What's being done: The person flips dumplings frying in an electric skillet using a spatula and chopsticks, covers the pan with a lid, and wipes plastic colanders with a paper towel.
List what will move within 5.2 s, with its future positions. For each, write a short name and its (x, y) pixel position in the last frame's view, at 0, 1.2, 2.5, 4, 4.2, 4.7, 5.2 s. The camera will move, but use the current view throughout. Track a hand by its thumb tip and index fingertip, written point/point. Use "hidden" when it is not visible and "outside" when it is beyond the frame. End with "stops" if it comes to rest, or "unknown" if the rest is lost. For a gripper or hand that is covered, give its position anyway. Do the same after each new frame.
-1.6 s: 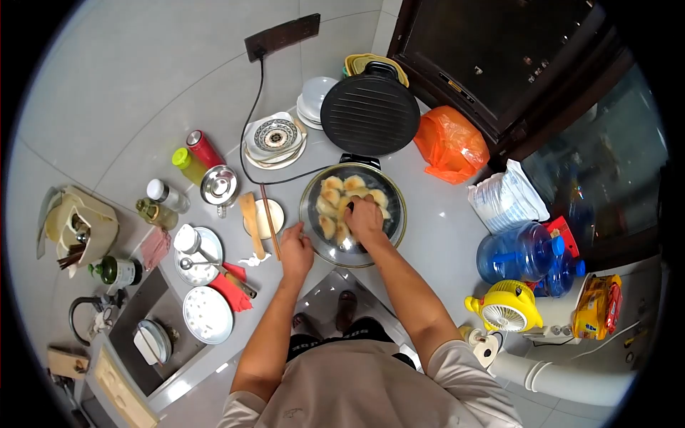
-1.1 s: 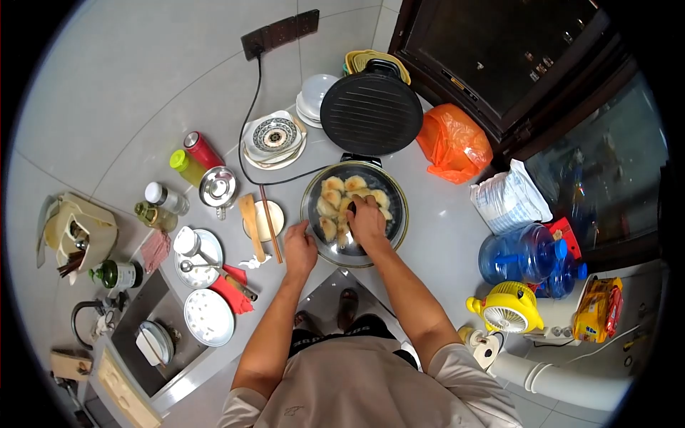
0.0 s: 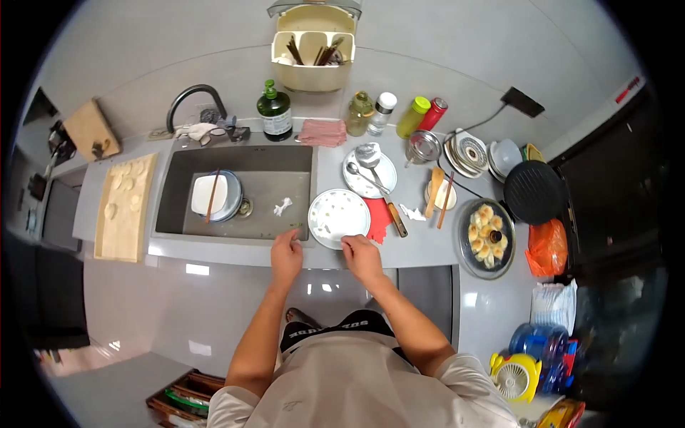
metal spatula with wooden handle: (381, 186) (379, 178) (381, 182) (199, 211) (139, 234) (77, 249) (77, 213)
left hand: (299, 242)/(298, 230) (348, 183)/(348, 176) (377, 176)/(374, 176) (159, 256)/(158, 252) (117, 283)/(117, 281) (69, 279)/(75, 280) (63, 247)/(68, 251)
right hand: (347, 244)/(347, 240) (396, 204)/(400, 198) (388, 206)/(394, 201) (197, 247)/(203, 241) (135, 263)/(139, 261) (69, 265)/(73, 263) (68, 228)/(71, 230)

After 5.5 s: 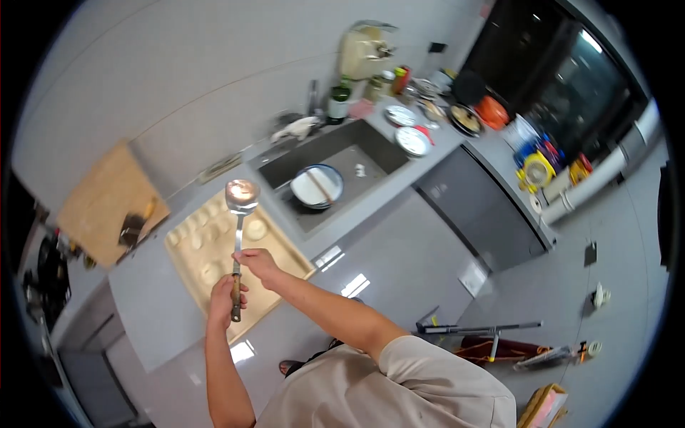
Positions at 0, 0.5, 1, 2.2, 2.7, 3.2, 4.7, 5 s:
metal spatula with wooden handle: (239, 235) (402, 169) (414, 138) (391, 121) (380, 120) (378, 124) (381, 128) (377, 125)
crumpled white paper towel: (432, 126) (432, 126) (432, 126) (389, 106) (379, 100) (377, 109) (383, 109) (392, 114)
left hand: (229, 278)/(238, 280) (394, 189)/(397, 192) (410, 151)/(413, 152) (393, 131)/(390, 133) (382, 128)/(378, 131) (382, 135)/(380, 138) stops
right hand: (235, 255)/(233, 259) (403, 179)/(400, 182) (441, 142)/(438, 141) (396, 102)/(394, 101) (389, 97)/(387, 94) (388, 107)/(385, 104) (391, 103)/(389, 103) (397, 108)/(394, 108)

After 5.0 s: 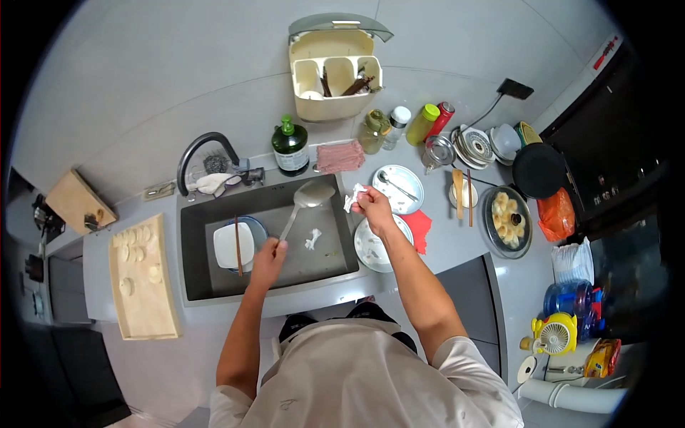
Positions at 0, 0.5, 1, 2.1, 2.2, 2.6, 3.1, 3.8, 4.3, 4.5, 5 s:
metal spatula with wooden handle: (291, 221) (321, 225) (263, 268) (82, 338) (76, 337) (60, 304) (42, 245) (58, 210) stops
left hand: (284, 243)/(280, 248) (327, 235)/(332, 247) (262, 291)/(272, 303) (83, 376)/(87, 377) (76, 371)/(80, 372) (54, 335)/(58, 337) (33, 271)/(36, 273) (41, 225)/(44, 225) (42, 224)/(44, 224) (41, 234)/(44, 234) (40, 265)/(43, 265)
right hand: (357, 195)/(355, 190) (381, 219)/(382, 219) (278, 257)/(280, 258) (70, 336)/(72, 339) (64, 335)/(66, 337) (50, 306)/(52, 308) (34, 255)/(36, 255) (45, 213)/(47, 214) (44, 215)/(46, 215) (47, 221)/(49, 222) (49, 256)/(50, 256)

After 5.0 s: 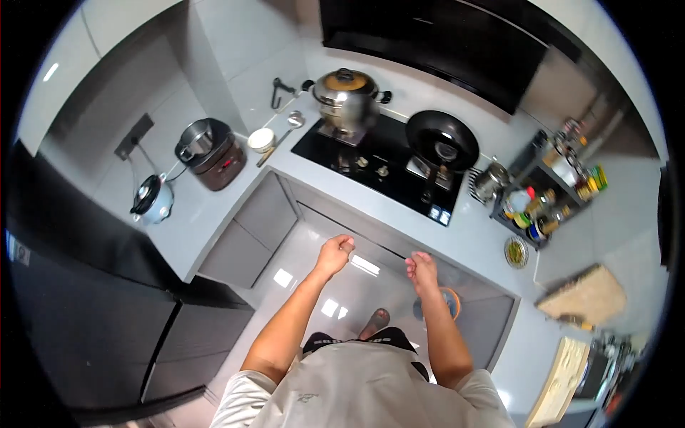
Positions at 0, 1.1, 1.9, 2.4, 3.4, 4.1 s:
left hand: (354, 241)/(354, 241) outside outside unknown
right hand: (415, 254)/(413, 255) outside unknown

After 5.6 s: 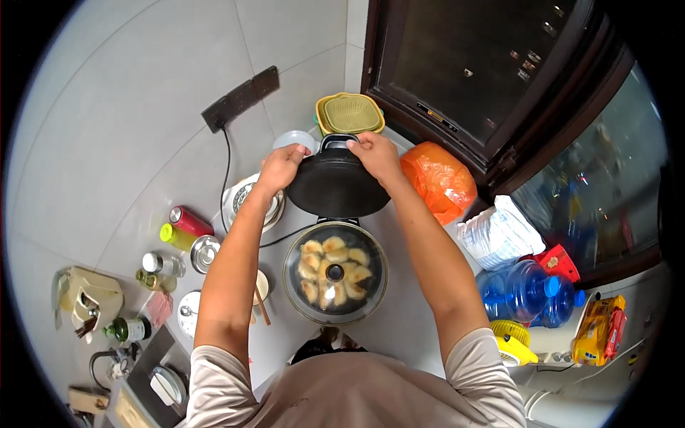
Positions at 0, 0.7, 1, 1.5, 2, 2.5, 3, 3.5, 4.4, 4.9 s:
glass pan lid with black knob: (335, 273) (335, 273) (335, 273) (334, 274) (336, 274) (398, 298) (423, 307) (413, 305) stops
black hinged electric skillet lid: (338, 183) (335, 185) (336, 174) (339, 174) (339, 174) (339, 174) (339, 174) (339, 174) (327, 250) (336, 268)
left hand: (303, 147)/(304, 154) (284, 191)/(286, 185) (294, 200)/(296, 194) (288, 241)/(293, 232) (294, 269)/(300, 259) (357, 282)/(365, 276) (386, 283)/(395, 277) (305, 228)/(310, 220) (266, 237)/(270, 226) (280, 257)/(285, 245)
right hand: (349, 142)/(357, 141) (353, 146)/(357, 144) (359, 132)/(359, 129) (329, 275)/(330, 262) (330, 282)/(335, 269) (401, 306)/(410, 293) (426, 311)/(435, 304) (403, 234)/(406, 228) (334, 285)/(336, 277) (335, 326)/(337, 320)

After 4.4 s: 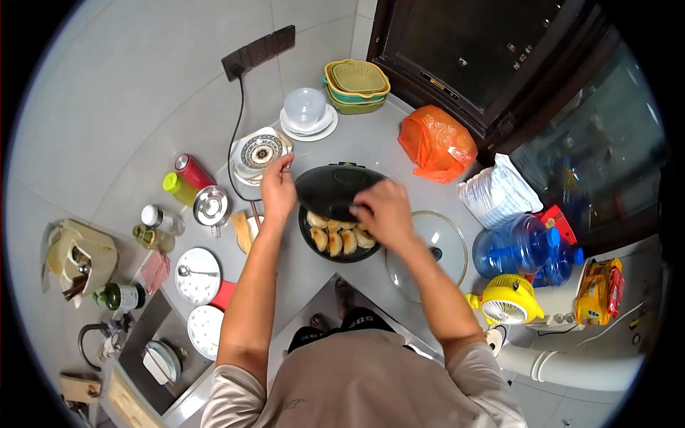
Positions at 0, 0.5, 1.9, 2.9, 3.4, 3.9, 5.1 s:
black hinged electric skillet lid: (341, 192) (347, 214) stops
yellow plastic colander: (356, 79) (356, 79) (359, 80) (341, 75) (339, 87) (329, 97) (311, 110)
small pale green nested colanders: (359, 77) (359, 77) (363, 75) (348, 71) (345, 81) (341, 84) (363, 72)
left hand: (285, 168)/(291, 157) (299, 189)/(304, 177) (344, 85)/(343, 89) (319, 89)/(317, 90) (314, 104)/(311, 104) (309, 114)/(306, 115) (277, 147)/(276, 144)
right hand: (358, 209)/(361, 200) (353, 263)/(356, 256) (388, 90)/(391, 90) (364, 98)/(358, 94) (327, 104)/(337, 107) (328, 113)/(333, 111) (356, 101)/(359, 101)

